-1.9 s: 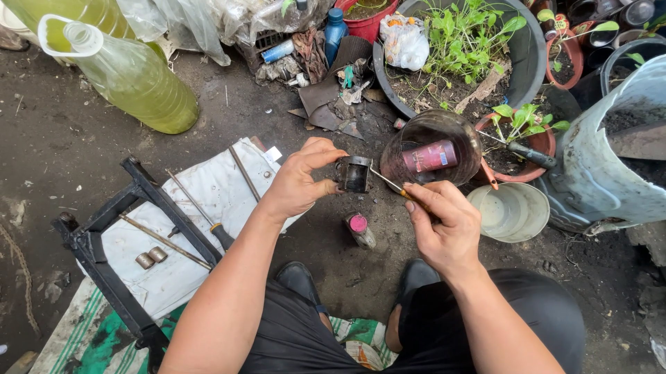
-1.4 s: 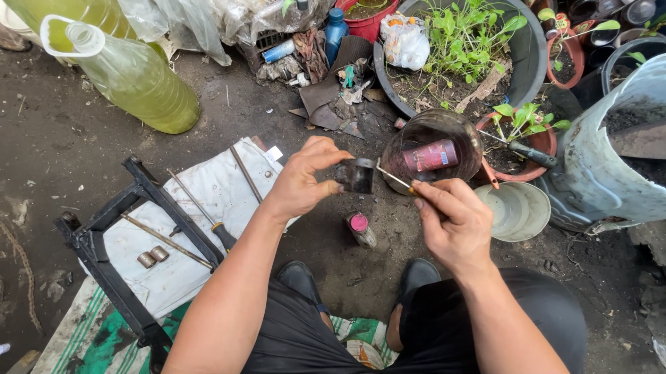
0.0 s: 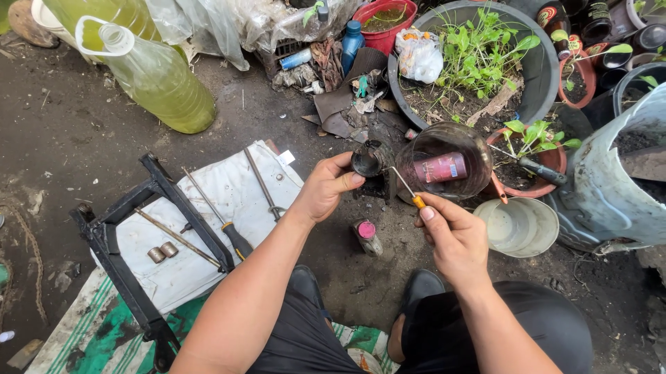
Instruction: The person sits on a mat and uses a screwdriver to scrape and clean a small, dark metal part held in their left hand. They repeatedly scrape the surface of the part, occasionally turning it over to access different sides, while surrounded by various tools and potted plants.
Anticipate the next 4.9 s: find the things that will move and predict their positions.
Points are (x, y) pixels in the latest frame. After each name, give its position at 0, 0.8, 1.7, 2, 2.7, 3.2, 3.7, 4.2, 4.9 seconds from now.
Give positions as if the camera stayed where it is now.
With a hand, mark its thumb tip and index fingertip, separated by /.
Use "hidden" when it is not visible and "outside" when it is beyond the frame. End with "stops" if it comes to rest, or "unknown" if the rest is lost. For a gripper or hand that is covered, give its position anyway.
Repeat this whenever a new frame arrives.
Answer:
dark metal bracket with round sleeve: (373, 168) (374, 172) (376, 184) (377, 184) (375, 184) (379, 188) (376, 185) (374, 179) (358, 155)
left hand: (364, 177)/(369, 161) (369, 180)/(373, 166) (364, 188)/(374, 173) (365, 188)/(375, 175) (365, 188)/(374, 177) (370, 193)/(377, 184) (368, 187)/(378, 176) (363, 183)/(374, 170) (353, 161)/(347, 155)

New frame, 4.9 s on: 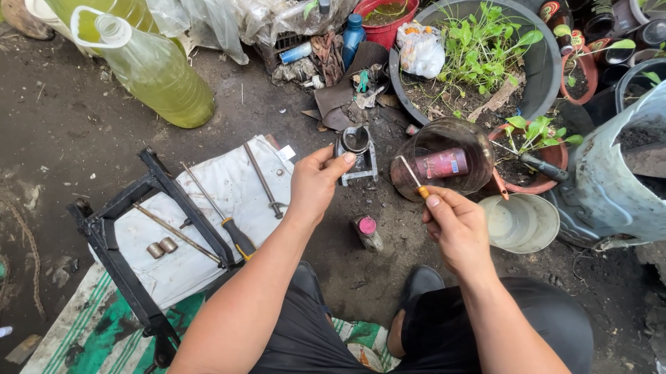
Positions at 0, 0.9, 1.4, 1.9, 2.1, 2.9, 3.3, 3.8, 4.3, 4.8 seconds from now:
small yellow-handled screwdriver: (420, 187) (392, 197) (396, 191) (395, 186) (389, 193) (387, 191) (388, 198) (373, 208) (380, 192) (387, 196)
left hand: (352, 157)/(346, 152) (363, 165)/(346, 150) (359, 161)/(342, 150) (360, 163)/(344, 148) (359, 163)/(344, 149) (362, 164)/(358, 150) (365, 171)/(360, 153) (362, 162)/(357, 145) stops
right hand: (435, 198)/(424, 189) (398, 210)/(395, 197) (405, 203)/(399, 191) (402, 199)/(398, 186) (395, 207)/(391, 194) (398, 206)/(395, 190) (397, 211)/(392, 200) (384, 220)/(377, 210) (390, 204)/(385, 193) (397, 209)/(393, 199)

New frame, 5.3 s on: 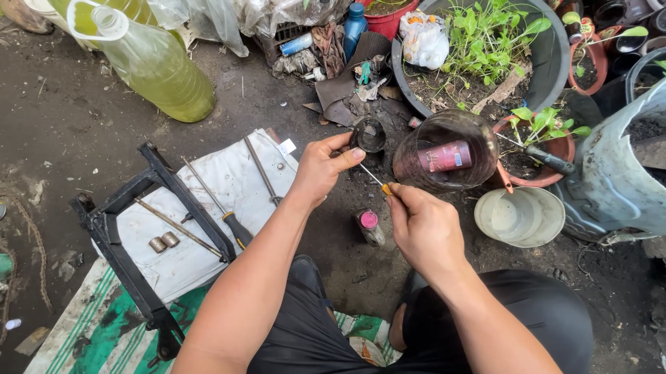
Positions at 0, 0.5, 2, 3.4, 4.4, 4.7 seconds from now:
dark metal bracket with round sleeve: (367, 138) (370, 142) (365, 142) (364, 141) (360, 161) (361, 163)
small yellow-handled screwdriver: (383, 186) (389, 187) (392, 187) (392, 182) (397, 176) (399, 177)
left hand: (366, 152)/(361, 136) (368, 158)/(362, 140) (364, 159)/(354, 143) (363, 150)/(353, 144) (360, 153)/(350, 159) (360, 155)/(349, 161)
right hand: (393, 198)/(388, 189) (397, 198)/(392, 190) (402, 200)/(397, 189) (400, 192)/(397, 184) (407, 187)/(402, 178) (410, 186)/(406, 178)

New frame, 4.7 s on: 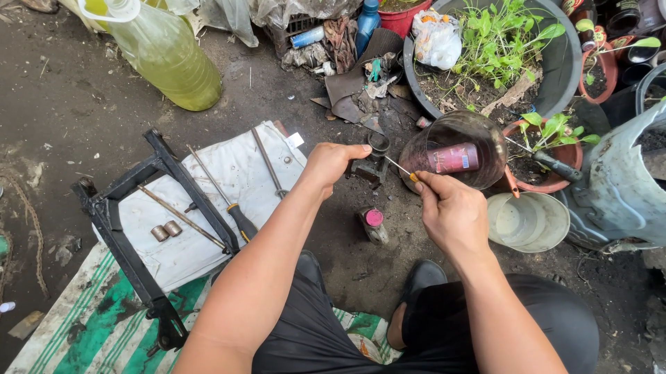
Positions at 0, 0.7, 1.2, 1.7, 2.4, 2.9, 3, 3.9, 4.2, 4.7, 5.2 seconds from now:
dark metal bracket with round sleeve: (370, 159) (379, 167) (376, 167) (374, 166) (377, 165) (378, 164) (376, 162) (371, 158) (372, 155) (374, 152) (378, 145)
small yellow-handled screwdriver: (410, 175) (398, 173) (402, 177) (406, 177) (408, 185) (405, 181) (413, 180) (397, 182) (400, 182) (396, 175) (396, 171)
left hand: (371, 151)/(359, 157) (383, 156)/(371, 161) (379, 157)/(369, 160) (378, 157)/(369, 160) (376, 163)/(361, 157) (374, 163)/(365, 159) (372, 164)/(363, 160) (372, 161)/(362, 156) (365, 150)/(358, 147) (365, 145)/(368, 148) (366, 143)/(371, 148)
right hand: (421, 185)/(417, 176) (409, 183)/(404, 175) (413, 186)/(409, 176) (417, 187)/(412, 177) (419, 195)/(413, 186) (415, 189)/(411, 181) (423, 190)/(419, 180) (406, 192)/(403, 182) (412, 192)/(406, 181) (410, 195)/(404, 177) (408, 193)/(403, 173)

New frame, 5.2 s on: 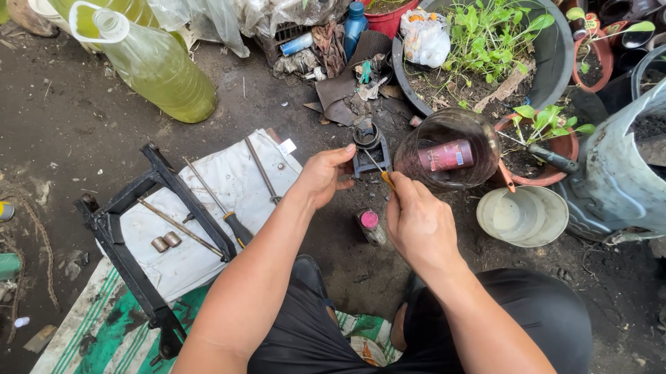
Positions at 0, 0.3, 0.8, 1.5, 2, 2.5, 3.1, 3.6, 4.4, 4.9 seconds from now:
dark metal bracket with round sleeve: (368, 148) (370, 146) (369, 141) (356, 129) (354, 124) (359, 130) (383, 136) (386, 140) (393, 154) (398, 145)
small yellow-handled screwdriver: (383, 172) (382, 171) (392, 170) (361, 172) (361, 172) (369, 165) (430, 168) (419, 161) hidden hidden
left hand: (356, 146)/(362, 150) (356, 143)/(362, 152) (356, 141)/(363, 140) (348, 143)/(353, 133) (344, 140)/(351, 134) (352, 141)/(356, 132) (378, 148)/(383, 129) (376, 155)/(382, 142) (380, 165)/(388, 149) (390, 161)/(397, 148)
right hand: (396, 194)/(391, 174) (395, 190)/(388, 172) (403, 192)/(399, 172) (364, 196)/(367, 172) (362, 195)/(364, 169) (378, 193)/(373, 162) (437, 198)/(440, 166) (421, 187)/(424, 158) (356, 305)/(349, 300) (388, 242)/(380, 245)

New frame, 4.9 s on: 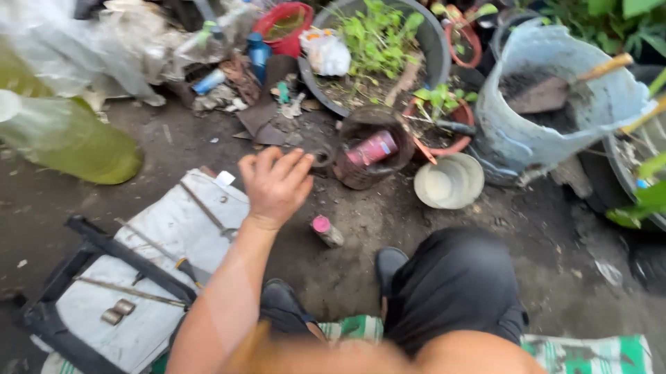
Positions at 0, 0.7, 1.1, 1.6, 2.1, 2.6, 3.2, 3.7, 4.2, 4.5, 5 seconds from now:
dark metal bracket with round sleeve: (314, 155) (319, 161) (324, 162) (290, 138) (304, 165) (298, 165) (283, 159) (284, 159) (283, 159) (286, 163) (287, 164)
small yellow-handled screwdriver: hidden (360, 169) (356, 166) (325, 126) (344, 160) (358, 170) (339, 190) (337, 184) (335, 184) (338, 187) (343, 187)
left hand: (312, 171)/(314, 158) (308, 176)/(317, 171) (295, 172)/(302, 151) (283, 176)/(279, 173) (309, 180)/(300, 172) (306, 181)/(297, 177) (293, 172)/(287, 172) (295, 173)/(289, 174) (291, 170)/(288, 170) (294, 174)/(291, 174) (294, 175)/(291, 178)
right hand: (292, 233)/(289, 238) (352, 173)/(338, 181) (340, 171)/(345, 179) (323, 150)/(328, 162) (326, 178)/(336, 187) (355, 182)/(345, 180) (345, 200)/(333, 191) (342, 198)/(331, 179) (339, 198)/(328, 178) (344, 198)/(332, 181) (349, 198)/(337, 181)

